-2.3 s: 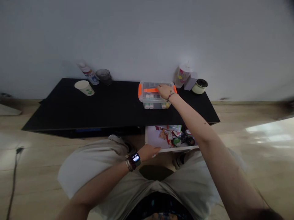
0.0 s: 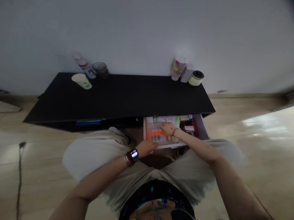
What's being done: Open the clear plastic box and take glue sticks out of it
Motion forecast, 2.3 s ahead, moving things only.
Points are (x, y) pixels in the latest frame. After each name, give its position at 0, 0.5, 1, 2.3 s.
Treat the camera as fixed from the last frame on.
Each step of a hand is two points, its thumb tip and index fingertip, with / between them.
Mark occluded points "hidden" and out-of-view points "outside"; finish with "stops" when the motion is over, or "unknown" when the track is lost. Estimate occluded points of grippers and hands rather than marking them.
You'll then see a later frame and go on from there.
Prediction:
clear lid with orange handle: (161, 133) (162, 118) (162, 118) hidden
white drawer: (176, 131) (175, 128) (177, 122) (175, 118)
left hand: (153, 150)/(158, 146) (153, 140)/(156, 126) (151, 129)/(153, 115) (148, 117)/(153, 111)
right hand: (162, 134)/(161, 129) (166, 139)/(158, 125) (163, 130)/(159, 115) (162, 115)/(158, 112)

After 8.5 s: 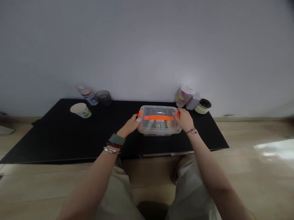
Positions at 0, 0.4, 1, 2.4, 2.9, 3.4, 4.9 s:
clear plastic box with orange latches: (159, 125) (159, 125) (159, 125) (154, 122) (153, 122) hidden (136, 116)
clear lid with orange handle: (159, 118) (159, 118) (159, 118) (193, 106) (188, 107) (184, 108) (186, 124)
green and white glue stick: (162, 125) (165, 125) hidden (160, 125) (160, 125) hidden (142, 109)
yellow glue stick: (169, 124) (169, 124) hidden (165, 125) (165, 125) hidden (138, 110)
white glue stick cap: hidden hidden hidden (160, 120) (160, 120) hidden (141, 103)
left hand: (141, 117)/(141, 116) (140, 116)/(140, 115) (138, 116)/(140, 121) (137, 119)/(136, 121) (136, 119)/(135, 122) unknown
right hand: (172, 114)/(173, 112) (181, 116)/(178, 119) (162, 120)/(165, 116) (192, 108)/(193, 101) unknown

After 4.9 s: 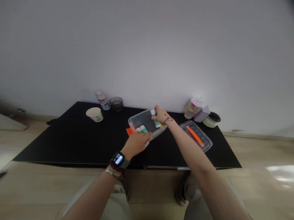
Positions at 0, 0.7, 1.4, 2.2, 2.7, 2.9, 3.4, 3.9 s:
clear plastic box with orange latches: (146, 125) (141, 122) stops
green and white glue stick: (155, 119) (174, 152) (167, 146) (166, 140) (166, 135) stops
yellow glue stick: (161, 125) (161, 125) (161, 125) (152, 116) (146, 110) (173, 125) (177, 151) (173, 160)
white glue stick cap: (153, 112) (175, 144) (177, 137) (175, 135) stops
yellow glue stick cap: hidden (148, 119) (148, 119) (147, 112) (147, 107) (177, 120) (173, 144) (206, 131)
left hand: (148, 139)/(151, 134) (174, 153)/(171, 159) (162, 149)/(161, 146) (161, 140)/(163, 139) (162, 149)/(162, 147) (162, 144)/(163, 140) (171, 141)/(171, 149) (168, 150)/(168, 162)
right hand: (150, 115)/(152, 110) (167, 143)/(172, 147) (175, 139)/(176, 137) (142, 114)/(142, 114) (149, 113)/(147, 104) (171, 122)/(173, 120) (169, 139)/(172, 143) (201, 125)/(201, 130)

